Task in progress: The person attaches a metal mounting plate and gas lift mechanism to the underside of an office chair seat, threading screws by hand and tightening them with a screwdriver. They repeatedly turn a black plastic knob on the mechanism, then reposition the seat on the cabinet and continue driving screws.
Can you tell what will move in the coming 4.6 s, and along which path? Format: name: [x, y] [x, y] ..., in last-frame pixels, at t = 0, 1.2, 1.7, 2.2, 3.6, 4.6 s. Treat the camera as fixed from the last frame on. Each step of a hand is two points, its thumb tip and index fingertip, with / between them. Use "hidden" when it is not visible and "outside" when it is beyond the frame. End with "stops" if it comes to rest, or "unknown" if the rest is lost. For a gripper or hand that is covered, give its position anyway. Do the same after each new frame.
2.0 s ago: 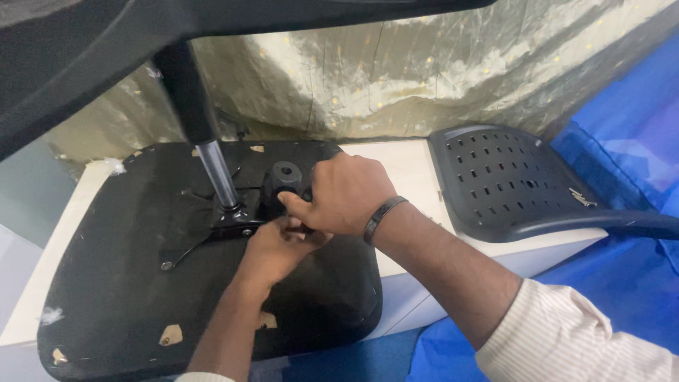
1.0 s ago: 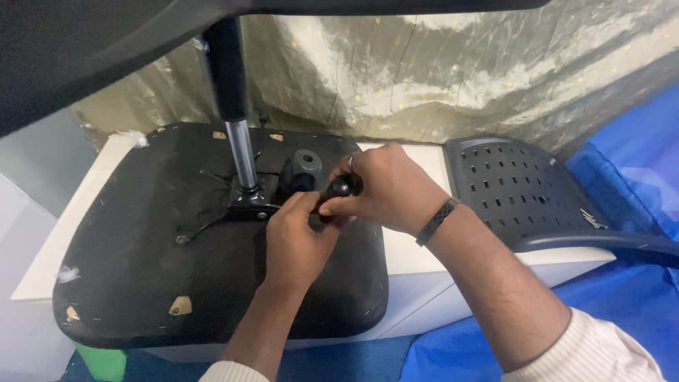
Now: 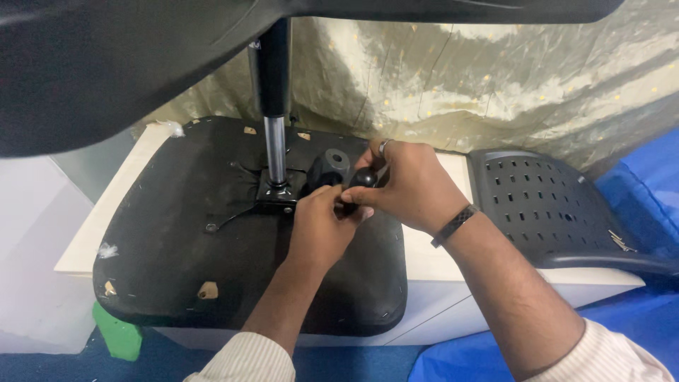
black-handled screwdriver: [358, 189] [346, 182] [354, 183] [357, 191] [348, 200] [355, 188]
left hand: [370, 209]/[356, 200] [357, 203]/[345, 186] [363, 201]/[347, 191] [361, 206]/[347, 176] [363, 216]/[347, 191] [359, 205]/[347, 178]
right hand: [350, 196]/[365, 170] [351, 192]/[349, 164] [343, 190]/[368, 168] [354, 208]/[345, 172] [339, 208]/[353, 182] [346, 197]/[355, 164]

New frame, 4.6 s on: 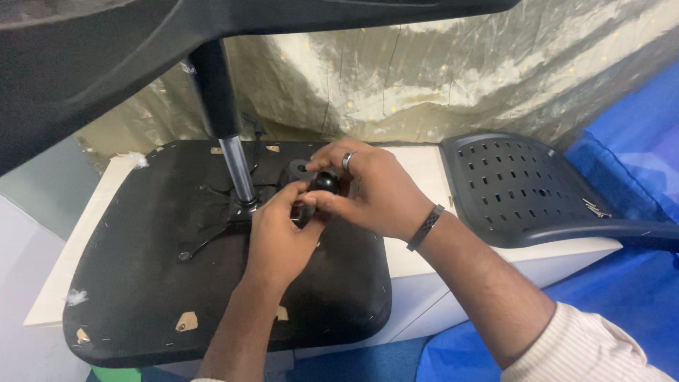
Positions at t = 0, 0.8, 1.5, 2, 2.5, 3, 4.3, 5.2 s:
black-handled screwdriver: [319, 193] [316, 195] [306, 195] [319, 187] [320, 187] [323, 176] [319, 182] [327, 201]
small metal screw: hidden hidden [318, 240] [316, 243] [314, 245] [312, 248] [304, 246] hidden
left hand: [328, 208]/[313, 183] [332, 213]/[313, 185] [325, 210]/[307, 166] [328, 208]/[306, 166] [331, 203]/[311, 165] [330, 196]/[316, 163] [329, 214]/[317, 203] [321, 244]/[310, 232]
right hand: [309, 203]/[314, 169] [316, 211]/[311, 180] [307, 208]/[298, 172] [313, 199]/[315, 168] [320, 192]/[308, 165] [323, 188]/[311, 154] [310, 192]/[314, 167] [295, 168]/[339, 176]

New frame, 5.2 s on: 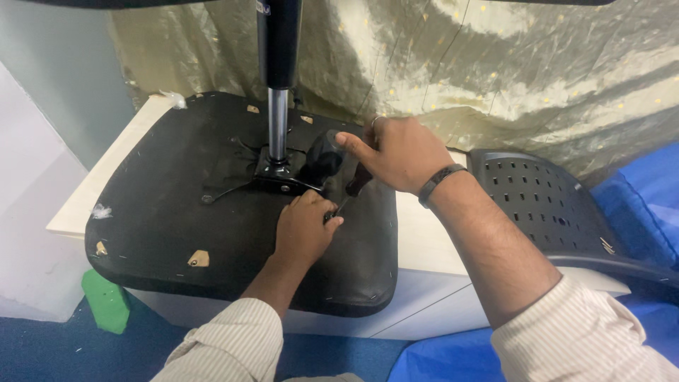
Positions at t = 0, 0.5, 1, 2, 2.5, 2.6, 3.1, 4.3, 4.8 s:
black-handled screwdriver: [359, 180] [354, 179] [347, 172] [350, 177] [358, 186] [356, 182] [342, 194] [520, 273] [558, 309]
small metal screw: hidden hidden hidden hidden hidden hidden hidden [469, 228] [451, 230]
left hand: [341, 222]/[333, 209] [339, 218]/[330, 215] [338, 216]/[331, 216] [334, 211]/[334, 208] [343, 212]/[336, 213] [341, 210]/[337, 212] [352, 217]/[335, 207] [448, 218]/[450, 214] [447, 244]/[449, 241]
right hand: [340, 139]/[377, 158] [349, 159]/[373, 150] [354, 168]/[344, 140] [349, 174]/[352, 145] [350, 164]/[380, 162] [344, 174]/[355, 150] [331, 179]/[372, 162] [522, 248]/[518, 252] [541, 296]/[544, 297]

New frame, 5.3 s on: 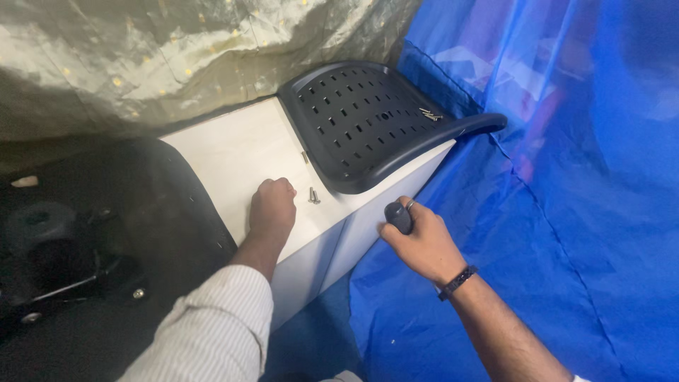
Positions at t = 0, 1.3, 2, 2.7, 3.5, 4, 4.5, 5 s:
black-handled screwdriver: [401, 221] [240, 181] [203, 180] [204, 184] [150, 167] [142, 168] [146, 165] [151, 164]
small metal screw: hidden [199, 201] [129, 195] hidden hidden hidden hidden hidden
left hand: [291, 190]/[288, 192] [193, 210]/[185, 203] [115, 226]/[13, 202] [118, 227]/[24, 196] [114, 230]/[23, 195] [114, 228]/[26, 196] stops
right hand: [384, 225]/[393, 221] [214, 190]/[215, 190] [147, 179]/[148, 181] [129, 179]/[135, 173] [145, 180]/[129, 165] [134, 185]/[122, 167] [142, 180]/[134, 164] [148, 176]/[150, 165]

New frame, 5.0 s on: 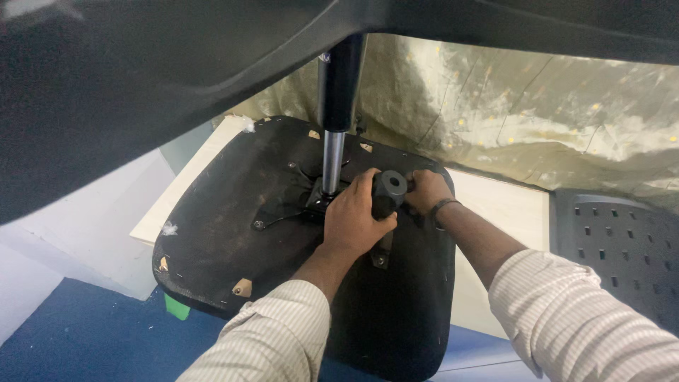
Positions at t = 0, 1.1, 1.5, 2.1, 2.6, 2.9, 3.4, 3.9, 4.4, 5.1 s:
black-handled screwdriver: [411, 187] [412, 188] [412, 188] [412, 191] [412, 193] [416, 191] [458, 167] [437, 125] [420, 129] [412, 134]
left hand: [392, 216]/[374, 172] [391, 216]/[374, 172] [392, 216]/[374, 172] [392, 217]/[372, 172] [391, 218]/[374, 174] [389, 218]/[374, 172] [395, 181]/[375, 168] [437, 150]/[420, 139] [422, 153]/[406, 144] [419, 154]/[402, 146]
right hand: [404, 194]/[408, 187] [404, 193]/[405, 189] [399, 194]/[403, 179] [400, 195]/[401, 180] [400, 197]/[404, 183] [406, 193]/[408, 178] [454, 150]/[461, 124] [443, 111]/[458, 75] [424, 121]/[431, 89] [414, 127]/[418, 98]

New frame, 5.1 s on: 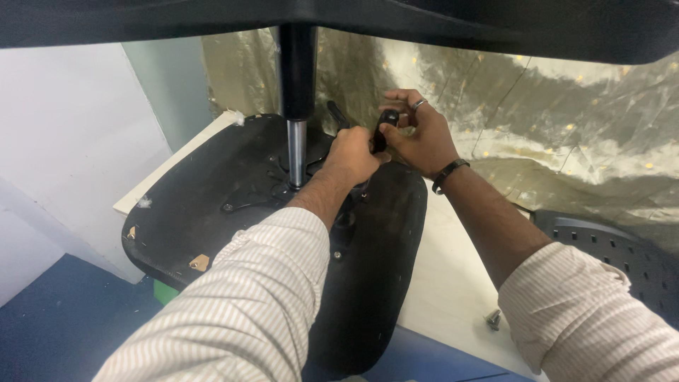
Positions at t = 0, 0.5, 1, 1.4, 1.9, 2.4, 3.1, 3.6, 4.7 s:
left hand: [388, 158]/[375, 150] [389, 158]/[374, 144] [393, 160]/[374, 145] [397, 161]/[385, 142] [394, 160]/[382, 141] [390, 160]/[378, 145] [392, 161]/[384, 135] [388, 160]/[383, 138] [395, 162]/[380, 129]
right hand: [381, 130]/[386, 104] [385, 130]/[393, 109] [379, 137]/[395, 116] [382, 131]/[396, 118] [374, 134]/[395, 120] [375, 131]/[387, 115] [377, 127]/[393, 112] stops

